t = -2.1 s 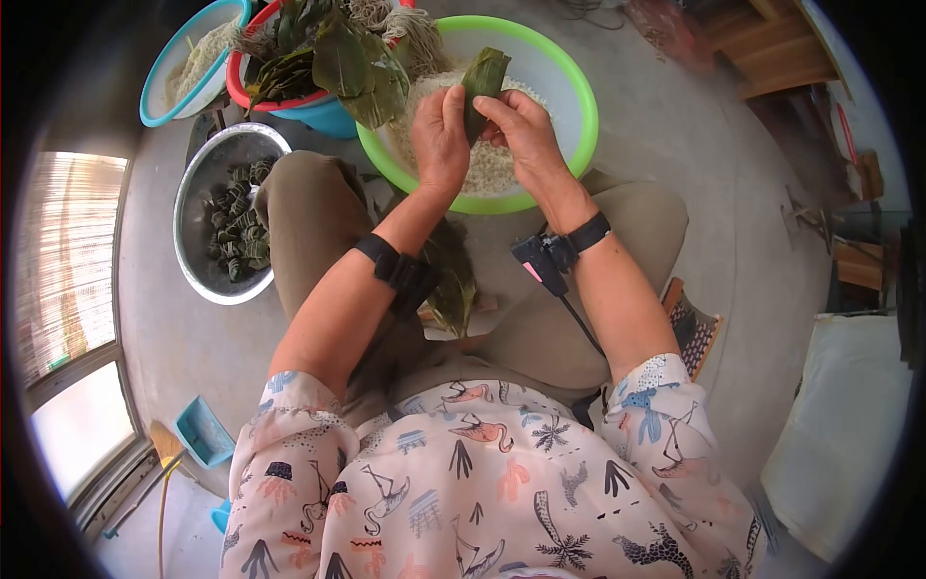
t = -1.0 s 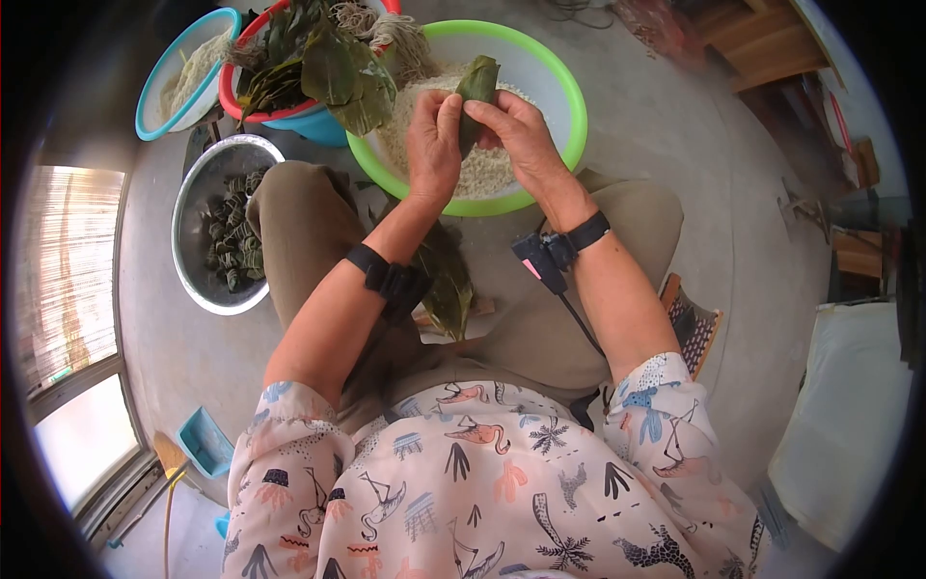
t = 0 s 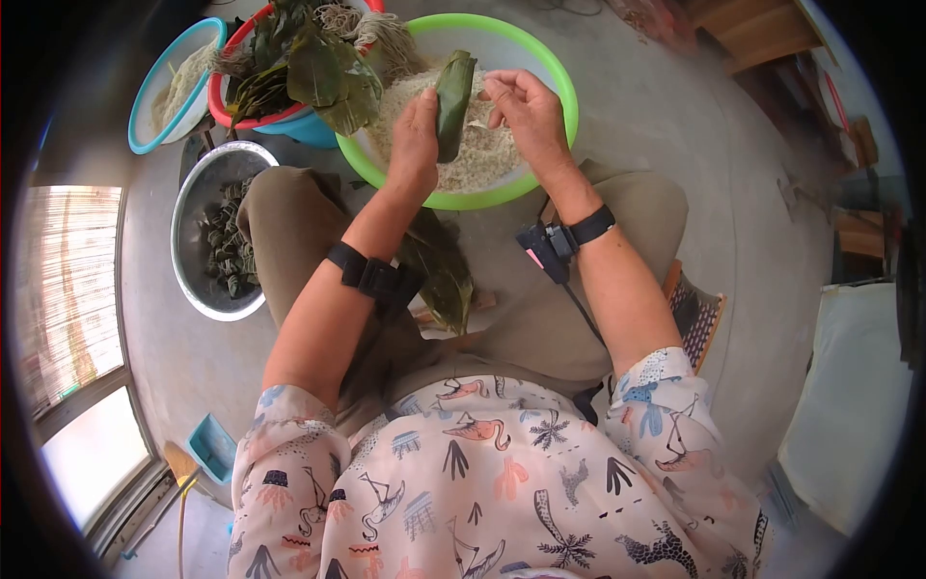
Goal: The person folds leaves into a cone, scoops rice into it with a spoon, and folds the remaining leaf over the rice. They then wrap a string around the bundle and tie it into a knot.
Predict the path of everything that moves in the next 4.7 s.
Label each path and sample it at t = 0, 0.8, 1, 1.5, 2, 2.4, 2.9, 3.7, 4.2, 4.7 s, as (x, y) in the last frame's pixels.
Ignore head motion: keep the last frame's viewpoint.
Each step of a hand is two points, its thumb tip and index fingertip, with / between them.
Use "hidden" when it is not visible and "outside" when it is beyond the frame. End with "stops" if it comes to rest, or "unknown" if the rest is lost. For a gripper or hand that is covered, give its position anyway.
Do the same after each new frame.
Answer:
leaf-wrapped rice bundle: (453, 110) (455, 127) (450, 124) (446, 127) (440, 122) (433, 118) (435, 117) (428, 124) (431, 129) (413, 120)
left hand: (432, 91)/(448, 101) (437, 90)/(459, 107) (429, 87)/(454, 103) (420, 92)/(444, 102) (408, 92)/(436, 99) (404, 86)/(426, 94) (405, 90)/(435, 104) (398, 97)/(426, 107) (400, 94)/(431, 113) (381, 87)/(419, 111)
right hand: (482, 93)/(482, 89) (482, 101)/(475, 92) (469, 110)/(469, 103) (462, 121)/(464, 115) (456, 122)/(452, 113) (445, 126)/(445, 122) (433, 133)/(438, 105) (442, 137)/(451, 109) (439, 61)/(440, 56) (407, 59)/(417, 60)

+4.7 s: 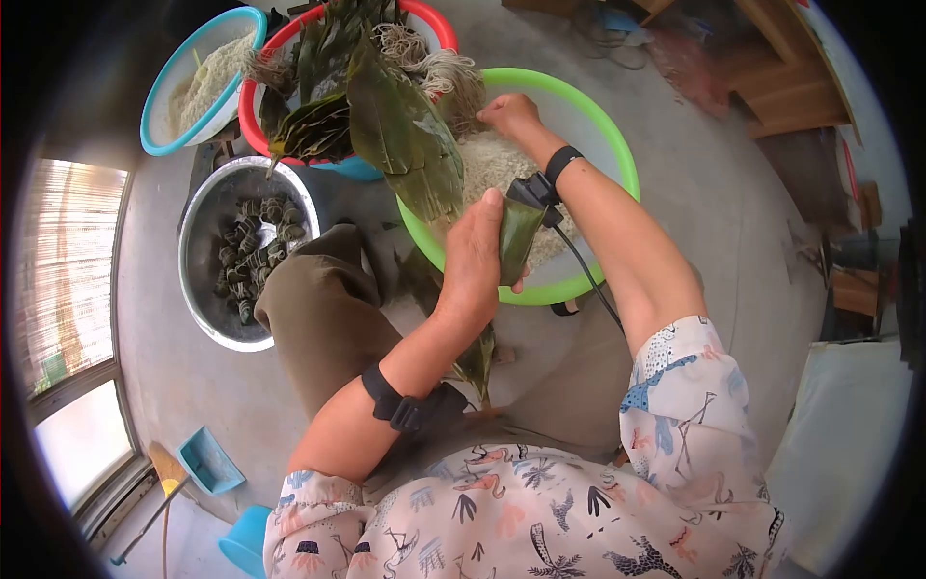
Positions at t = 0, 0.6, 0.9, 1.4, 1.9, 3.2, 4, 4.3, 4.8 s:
leaf-wrapped rice bundle: (518, 236) (506, 237) (507, 239) (519, 241) (535, 225) (464, 196) (501, 211) (535, 244) (565, 250)
white string: hidden (486, 92) (523, 85) (643, 135) (635, 218) (667, 204) (549, 232) (556, 248) (565, 238)
left hand: (490, 190)/(520, 220) (479, 188)/(509, 220) (482, 195)/(505, 224) (504, 199)/(520, 225) (525, 184)/(541, 207) (464, 150)/(480, 179) (498, 172)/(506, 193) (541, 213)/(521, 215) (563, 223)/(555, 218)
right hand: (477, 116)/(485, 117) (507, 104)/(507, 106) (575, 98)/(572, 97) (704, 162)/(699, 164) (655, 215)/(647, 213) (689, 182)/(695, 185) (568, 249)/(566, 247) (581, 246)/(577, 241) (570, 214)/(564, 220)

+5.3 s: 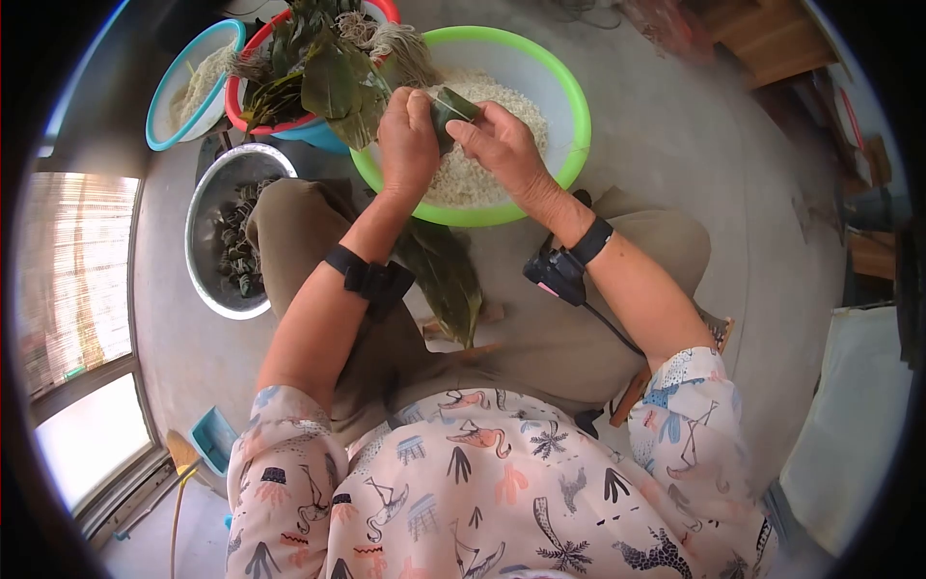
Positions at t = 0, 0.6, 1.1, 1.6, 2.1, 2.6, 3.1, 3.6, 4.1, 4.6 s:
leaf-wrapped rice bundle: (451, 116) (475, 100) (447, 98) (508, 146) (459, 92) (458, 92) (463, 135) (487, 104) (449, 114) (507, 158)
white string: (454, 109) (484, 89) (466, 97) (505, 139) (464, 87) (463, 89) (479, 134) (489, 103) (455, 114) (498, 153)
left hand: (417, 92)/(427, 107) (463, 104)/(462, 87) (444, 109)/(425, 101) (494, 159)/(487, 135) (449, 102)/(435, 97) (438, 104)/(433, 94) (460, 146)/(458, 125) (453, 118)/(459, 107) (434, 128)/(430, 110) (477, 163)/(483, 139)
right hand: (455, 126)/(455, 123) (487, 101)/(483, 107) (485, 126)/(489, 125) (504, 113)/(504, 118) (471, 102)/(462, 104) (470, 114)/(465, 119) (496, 130)/(502, 128) (493, 118)/(484, 125) (473, 142)/(483, 145) (498, 117)/(500, 118)

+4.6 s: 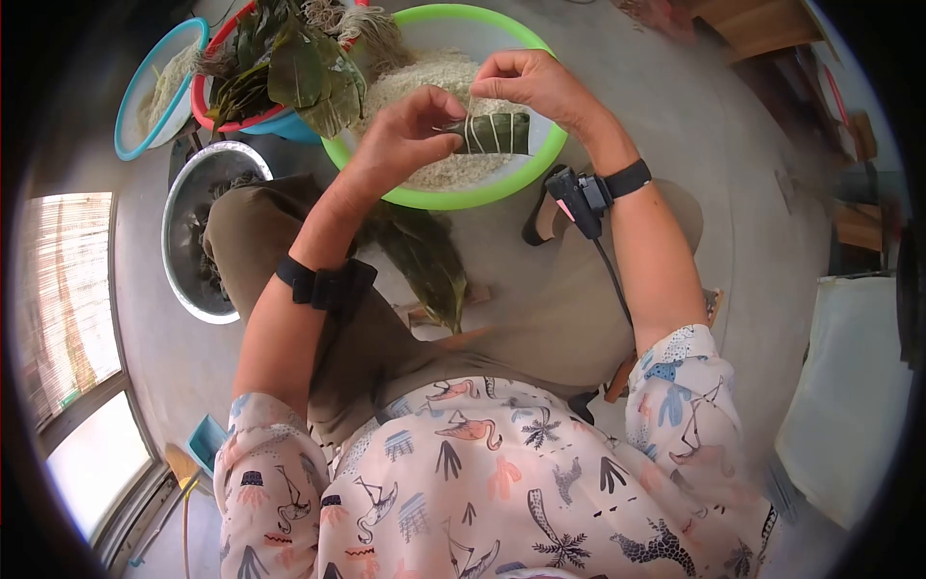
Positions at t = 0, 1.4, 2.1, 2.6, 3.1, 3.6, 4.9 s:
leaf-wrapped rice bundle: (489, 135) (412, 146) (415, 165) (417, 181) stops
white string: (479, 130) (419, 140) (415, 167) (414, 179) (420, 175) (414, 172) (414, 166)
left hand: (457, 142)/(462, 116) (397, 157)/(393, 153) (418, 185)/(399, 181) (419, 199)/(403, 191) (413, 179)/(401, 179) (401, 152)/(414, 153) (410, 165)/(407, 159)
right hand: (477, 92)/(479, 93) (493, 118)/(485, 127) (429, 167)/(430, 166) (419, 169)/(419, 169) (421, 166)/(421, 163) stops

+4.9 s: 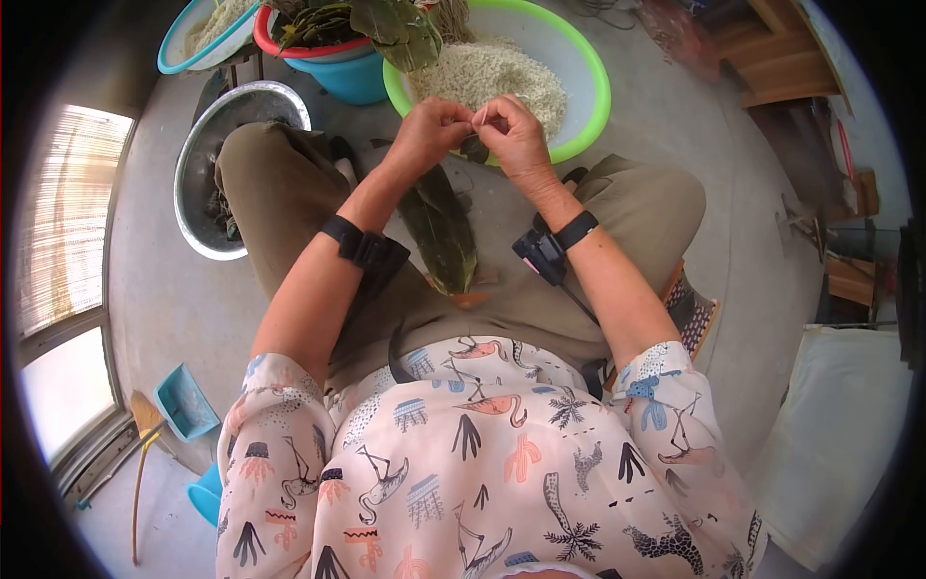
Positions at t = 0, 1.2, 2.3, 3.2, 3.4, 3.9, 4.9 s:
left hand: (470, 126)/(467, 121) (463, 145)/(461, 137) (479, 136)/(478, 132) (478, 132)/(476, 131) (477, 131)/(474, 129) (480, 131)/(478, 134) (471, 134)/(467, 135)
right hand: (481, 126)/(483, 122) (490, 130)/(495, 125) (487, 132)/(487, 131) (487, 130)/(490, 127) (490, 130)/(491, 124) (490, 127)/(493, 121) (499, 134)/(502, 133)

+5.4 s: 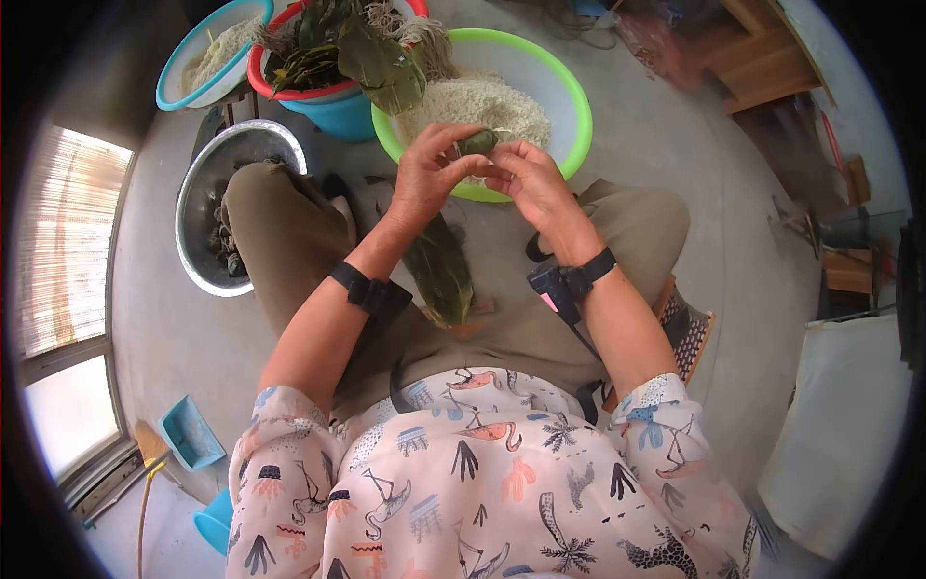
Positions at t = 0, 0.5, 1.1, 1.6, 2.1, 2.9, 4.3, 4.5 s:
leaf-wrapped rice bundle: (476, 143) (472, 138) (459, 133) hidden hidden hidden hidden hidden
white string: (486, 155) (488, 136) hidden hidden hidden hidden hidden hidden
broad green bamboo leaf: (382, 64) (382, 64) (382, 64) (382, 64) (382, 64) (382, 64) (401, 77) (409, 81)
olive-green bamboo leaf: hidden hidden hidden hidden hidden (306, 64) (325, 33) (303, 27)
left hand: (485, 165)/(479, 130) (466, 150)/(467, 128) (466, 148)/(460, 126) (241, 107)/(208, 92) (387, 71)/(441, 78) (354, 75)/(350, 86) (283, 33)/(288, 33) (262, 29)/(265, 26)
right hand: (496, 151)/(494, 149) (494, 148)/(490, 145) (486, 142)/(482, 142) (491, 119)/(481, 109) (436, 172)/(429, 107) (459, 114)/(455, 103) (436, 102)/(424, 80) (449, 106)/(436, 82)

